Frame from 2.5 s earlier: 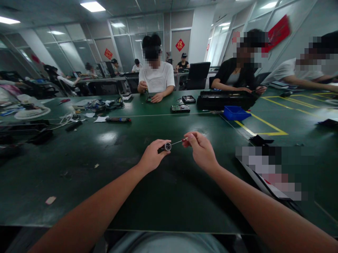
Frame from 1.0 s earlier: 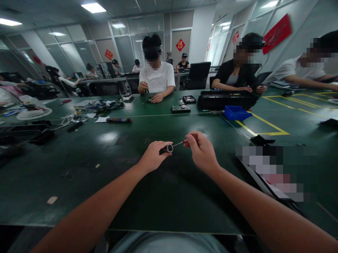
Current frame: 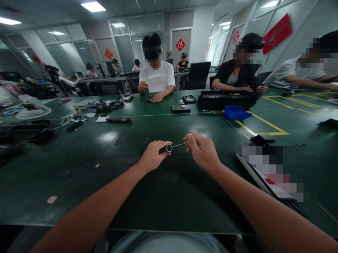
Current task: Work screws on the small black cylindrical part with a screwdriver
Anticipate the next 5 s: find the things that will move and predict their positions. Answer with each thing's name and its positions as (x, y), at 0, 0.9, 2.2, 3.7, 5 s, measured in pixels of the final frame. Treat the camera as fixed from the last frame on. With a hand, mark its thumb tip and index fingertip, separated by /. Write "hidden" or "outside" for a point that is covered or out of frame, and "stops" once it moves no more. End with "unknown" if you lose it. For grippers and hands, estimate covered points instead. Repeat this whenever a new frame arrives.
right hand: (186, 136)/(183, 142) (192, 131)/(188, 136) (188, 134)/(188, 141) (192, 131)/(189, 137) (189, 135)/(186, 138)

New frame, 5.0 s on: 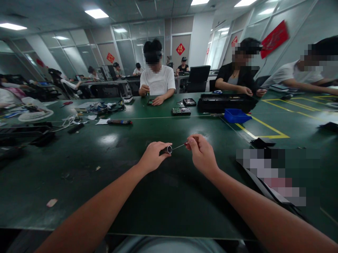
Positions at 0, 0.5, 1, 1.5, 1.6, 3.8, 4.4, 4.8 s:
black cylindrical part with silver rim: (167, 150) (168, 150) (161, 142) (166, 154) hidden hidden hidden hidden
left hand: (170, 154)/(173, 145) (170, 155)/(173, 146) (165, 145)/(165, 137) (171, 156)/(172, 151) (172, 160)/(172, 153) unknown

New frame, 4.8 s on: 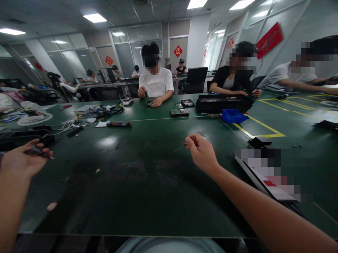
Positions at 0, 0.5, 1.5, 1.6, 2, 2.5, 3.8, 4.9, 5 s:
black cylindrical part with silver rim: (37, 151) (123, 145) (165, 154) (165, 153) (165, 150) (165, 150) (166, 151) (167, 152) (167, 153)
left hand: (37, 147)/(39, 144) (125, 140)/(130, 134) (167, 156)/(172, 151) (168, 157)/(172, 149) (169, 155)/(170, 147) (170, 155)/(170, 146) (170, 155)/(171, 146) (171, 157)/(173, 147) (171, 157)/(173, 148)
right hand: (186, 138)/(185, 142) (186, 139)/(185, 142) (179, 147)/(180, 149) (179, 148)/(180, 150) (186, 142)/(183, 140) (187, 141)/(184, 140) (183, 144)/(181, 147) (189, 137)/(185, 141) (190, 136)/(186, 141)

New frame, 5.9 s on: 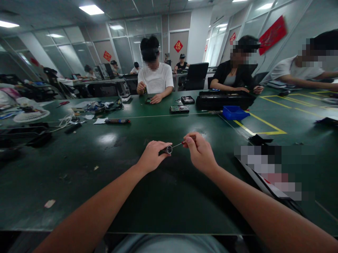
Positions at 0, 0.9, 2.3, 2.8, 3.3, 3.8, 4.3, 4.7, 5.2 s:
black cylindrical part with silver rim: (167, 150) (166, 149) (165, 148) (165, 148) (165, 148) (165, 147) (165, 148) (165, 148) (160, 141)
left hand: (170, 154)/(173, 144) (170, 154)/(172, 143) (168, 153)/(171, 144) (170, 153)/(170, 143) (169, 153)/(170, 143) (168, 151)/(171, 142) (167, 152)/(170, 143) (167, 152)/(169, 144) (165, 144)/(164, 138)

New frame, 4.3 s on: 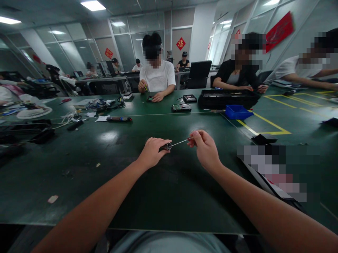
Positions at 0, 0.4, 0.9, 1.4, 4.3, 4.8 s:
small red-handled screwdriver: (185, 141) (185, 141) (186, 139) (190, 135) (188, 138) (188, 138)
black cylindrical part with silver rim: (166, 146) (166, 147) (161, 139) (167, 142) hidden hidden
left hand: (169, 150)/(172, 142) (169, 151)/(171, 142) (166, 143)/(166, 137) (174, 144)/(172, 142) unknown

